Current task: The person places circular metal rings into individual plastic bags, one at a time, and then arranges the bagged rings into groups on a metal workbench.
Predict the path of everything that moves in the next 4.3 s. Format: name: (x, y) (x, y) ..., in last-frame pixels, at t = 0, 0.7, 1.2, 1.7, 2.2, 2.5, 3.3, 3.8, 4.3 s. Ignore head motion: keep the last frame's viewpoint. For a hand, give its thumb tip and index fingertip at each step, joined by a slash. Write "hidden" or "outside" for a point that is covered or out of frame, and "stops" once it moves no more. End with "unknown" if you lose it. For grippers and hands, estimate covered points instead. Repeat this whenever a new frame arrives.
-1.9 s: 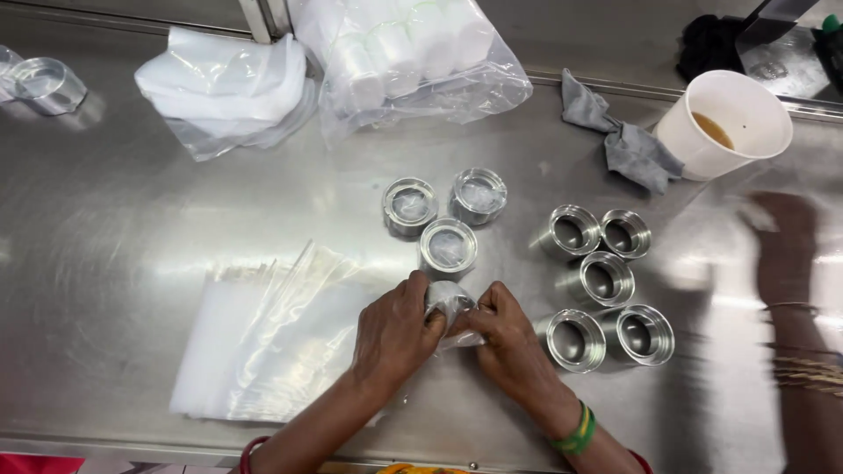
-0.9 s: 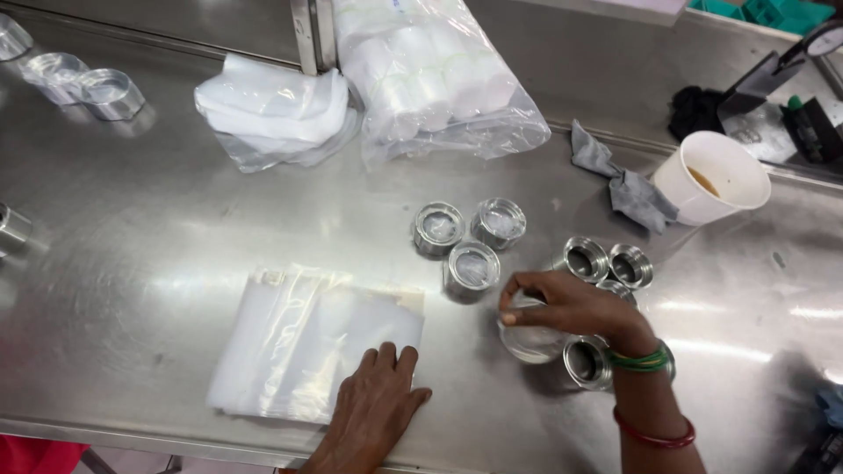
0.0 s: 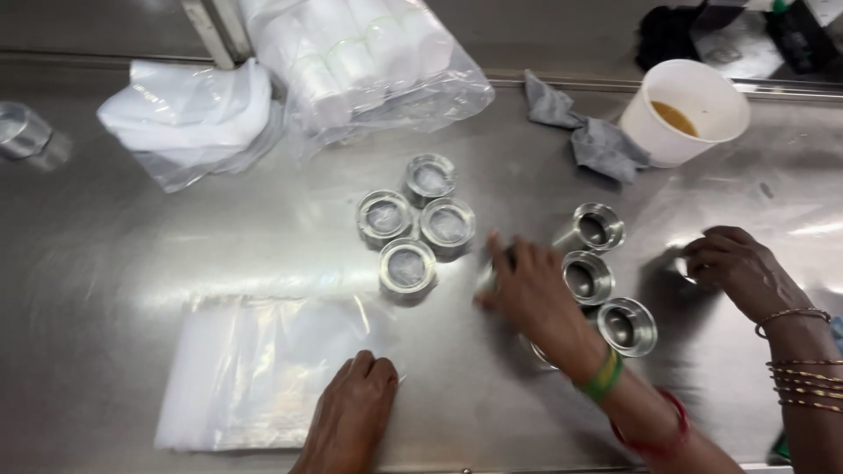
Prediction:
shiny metal ring: (501, 273) (437, 358) (418, 358) (424, 346) (431, 341) (477, 331) (480, 197) stops
shiny metal ring: (584, 278) (584, 278) (584, 278) (584, 278) (584, 278) (584, 278) (576, 280) (456, 310) (467, 318)
left hand: (392, 385)/(388, 374) (406, 385)/(401, 385) (396, 368)/(387, 373) (431, 377)/(415, 348) (449, 359)/(420, 317) (451, 398)/(435, 343) (377, 414)/(378, 401) (401, 408)/(398, 368) (389, 389)/(379, 381)
right hand: (478, 301)/(494, 234) (445, 377)/(434, 306) (410, 323)/(419, 311) (410, 370)/(411, 336) (465, 365)/(447, 345) (470, 323)/(479, 307) (536, 286)/(560, 251) (432, 341)/(450, 270) (448, 354)/(464, 282)

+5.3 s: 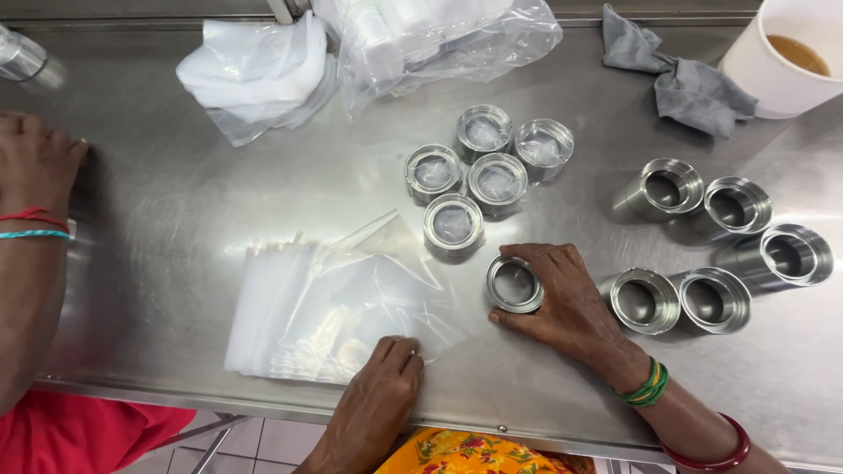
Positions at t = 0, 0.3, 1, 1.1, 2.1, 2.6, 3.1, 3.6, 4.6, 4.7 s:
shiny metal ring: (515, 284) (511, 288) (470, 312) (468, 305) (470, 289) (544, 272) (549, 201) stops
shiny metal ring: (640, 302) (640, 302) (640, 302) (640, 302) (640, 302) (640, 302) (640, 302) (560, 323) (475, 316) (440, 295)
small clear plastic bag: (395, 290) (421, 297) (454, 319) (453, 316) (477, 294) hidden hidden hidden hidden hidden
left hand: (398, 387)/(414, 357) (436, 354)/(436, 342) (450, 306)/(441, 316) (453, 300)/(442, 310) (494, 323)/(458, 272) (419, 390)/(410, 340) (408, 345)/(407, 336) (479, 341)/(469, 339) (488, 303)/(474, 309) (515, 321)/(510, 325)
right hand: (499, 320)/(506, 252) (496, 323)/(501, 257) (488, 292)/(502, 267) (483, 305)/(498, 266) (493, 347)/(488, 291) (547, 245)/(558, 239) (596, 218)/(612, 194) (530, 353)/(566, 291) (480, 359)/(501, 277) (476, 351)/(487, 287)

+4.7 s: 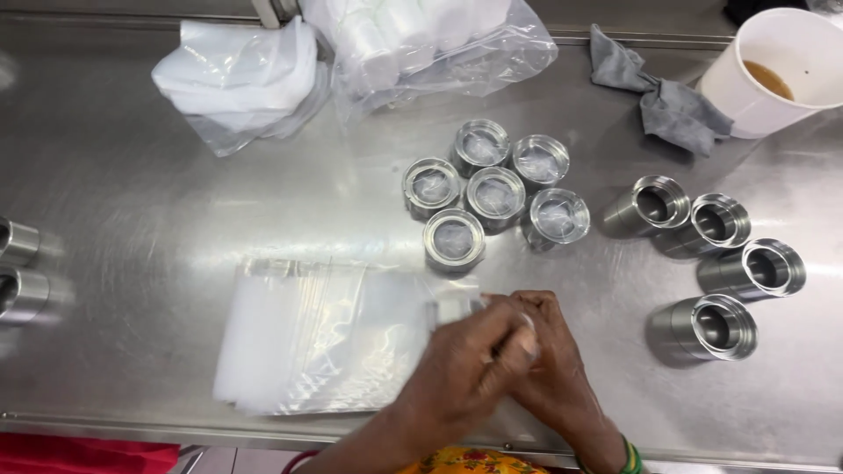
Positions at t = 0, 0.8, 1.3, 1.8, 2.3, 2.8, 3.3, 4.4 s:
shiny metal ring: (461, 316) (533, 345) (548, 331) (546, 274) stops
shiny metal ring: (710, 329) (710, 329) (710, 329) (706, 321) (523, 364) (453, 332) (419, 313) (542, 368)
small clear plastic bag: hidden hidden hidden (426, 325) (444, 329) (420, 310) (402, 340) (453, 328)
left hand: (528, 339)/(520, 342) (559, 403)/(522, 346) (494, 404)/(484, 346) (450, 377)/(445, 369) (475, 362)/(467, 371) (437, 333)/(423, 336) (375, 310)/(372, 312) (479, 365)/(475, 364)
right hand: (477, 366)/(490, 300) (529, 388)/(542, 332) (552, 310)/(556, 289) (674, 294)/(717, 271) (508, 389)/(526, 306) (484, 322)/(499, 295) (418, 296)/(447, 264) (530, 388)/(556, 314)

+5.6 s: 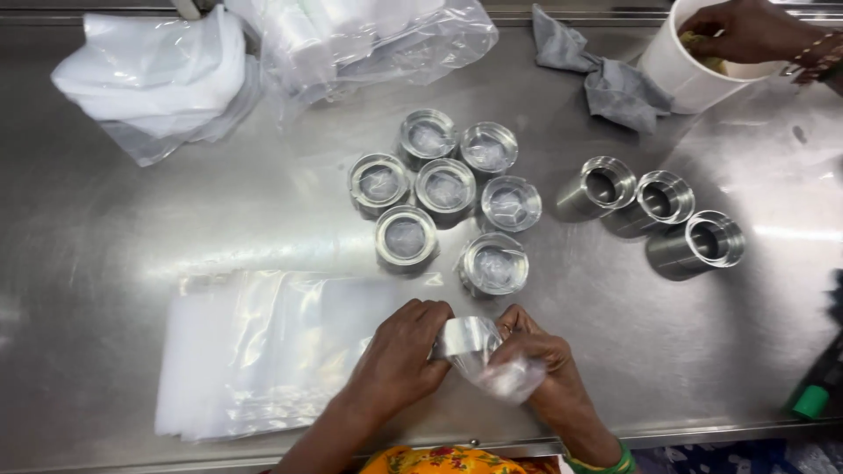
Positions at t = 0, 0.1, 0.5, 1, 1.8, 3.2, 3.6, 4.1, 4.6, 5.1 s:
shiny metal ring: (464, 338) (475, 328) (500, 338) (603, 282) (548, 264) stops
shiny metal ring: (599, 187) (599, 187) (599, 187) (599, 187) (627, 298) (464, 350) (493, 353) (630, 228) (550, 174) (550, 174)
shiny metal ring: (657, 200) (657, 200) (657, 200) (657, 200) (657, 200) (657, 200) (657, 200) (657, 200) (647, 213) (589, 341)
small clear plastic bag: (501, 369) (492, 365) (502, 336) hidden hidden hidden hidden hidden hidden hidden
left hand: (443, 360)/(443, 328) (462, 352)/(451, 320) (525, 381)/(501, 338) (466, 394)/(467, 336) (460, 365)/(448, 361) (438, 377)/(446, 335) (518, 409)/(481, 343) (415, 386)/(388, 336) (392, 379)/(385, 375) (463, 358)/(450, 362)
right hand: (484, 371)/(485, 347) (475, 375)/(475, 363) (470, 383)/(499, 312) (620, 244)/(620, 243) (583, 308)/(619, 262) (483, 386)/(482, 385) (484, 393)/(501, 332) (638, 200)/(657, 186) (616, 199)/(644, 168) (561, 340)/(595, 300)

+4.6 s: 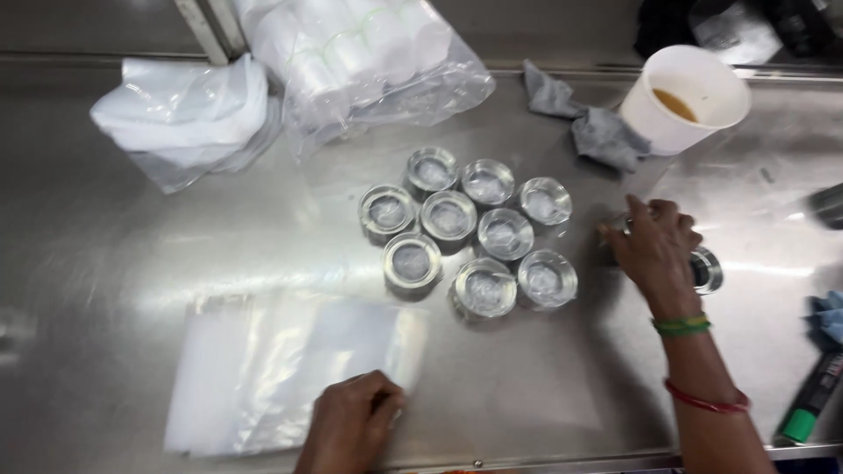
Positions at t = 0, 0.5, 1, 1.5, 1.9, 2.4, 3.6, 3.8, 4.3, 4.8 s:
shiny metal ring: (630, 237) (586, 354) (446, 364) (461, 358) (484, 354) (630, 310) (576, 246) stops
shiny metal ring: (701, 271) (701, 271) (701, 271) (701, 271) (701, 271) (701, 271) (503, 390) (482, 378) (490, 368) (492, 358)
left hand: (399, 400)/(392, 397) (468, 375)/(456, 381) (429, 361)/(420, 376) (450, 390)/(449, 340) (488, 382)/(463, 340) (461, 443)/(452, 375) (468, 374)/(465, 386) (458, 377)/(442, 384) (508, 427)/(500, 352) (488, 392)/(471, 343)
right hand: (602, 227)/(624, 199) (559, 358)/(589, 320) (463, 374)/(476, 328) (490, 378)/(485, 367) (515, 391)/(501, 375) (639, 282)/(652, 282) (497, 421)/(508, 326) (490, 365)/(516, 331) (492, 401)/(496, 368) (509, 399)/(502, 381)

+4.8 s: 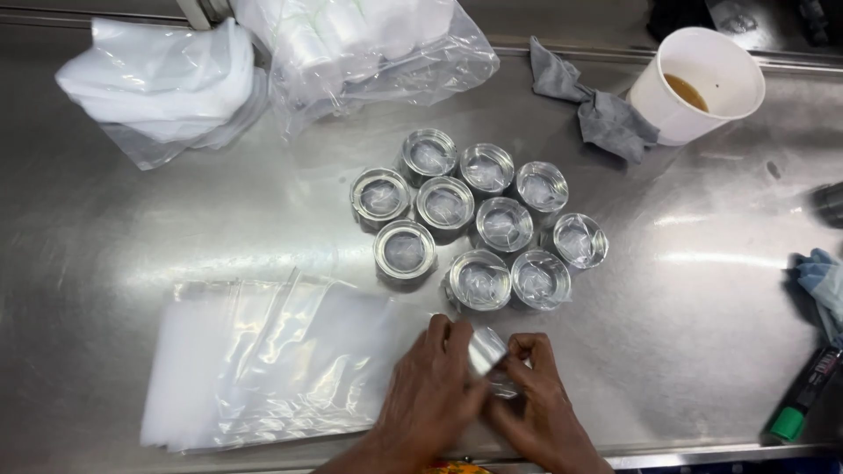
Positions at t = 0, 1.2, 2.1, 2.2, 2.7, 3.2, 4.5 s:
metal ring in clear bag: (381, 198) (381, 198) (98, 257) (22, 273) outside outside outside
metal ring in clear bag: (444, 205) (444, 205) (130, 193) (56, 208) outside stops
metal ring in clear bag: (404, 253) (404, 253) (194, 245) (130, 255) outside outside outside
metal ring in clear bag: (428, 155) (428, 155) (153, 149) outside stops
shiny metal ring: (485, 170) (485, 170) (485, 170) (485, 170) (485, 170) (485, 170) (112, 199)
shiny metal ring: (503, 225) (517, 215) (252, 183) (196, 186) outside outside outside
shiny metal ring: (478, 282) (491, 295) (292, 230) (237, 232) outside outside outside
shiny metal ring: (540, 280) (540, 280) (263, 155) (194, 156) outside outside outside
shiny metal ring: (540, 187) (540, 187) (540, 187) (540, 187) (540, 187) (540, 187) (259, 152)
shiny metal ring: (577, 241) (590, 238) (466, 138) (466, 138) (466, 138) (466, 138) (246, 199)
shiny metal ring: (485, 350) (600, 312) (307, 205) (246, 204) outside outside outside
left hand: (479, 384)/(464, 333) (538, 283)/(558, 212) (292, 273)/(295, 201) (255, 277)/(244, 203) (62, 294)/outside (21, 278)/(12, 286) (43, 261)/(37, 277)
right hand: (500, 391)/(494, 372) (554, 353)/(595, 254) (342, 266)/(313, 187) (301, 267)/(262, 187) (89, 283)/(35, 214) (123, 255)/(106, 207) (243, 244)/(250, 200)

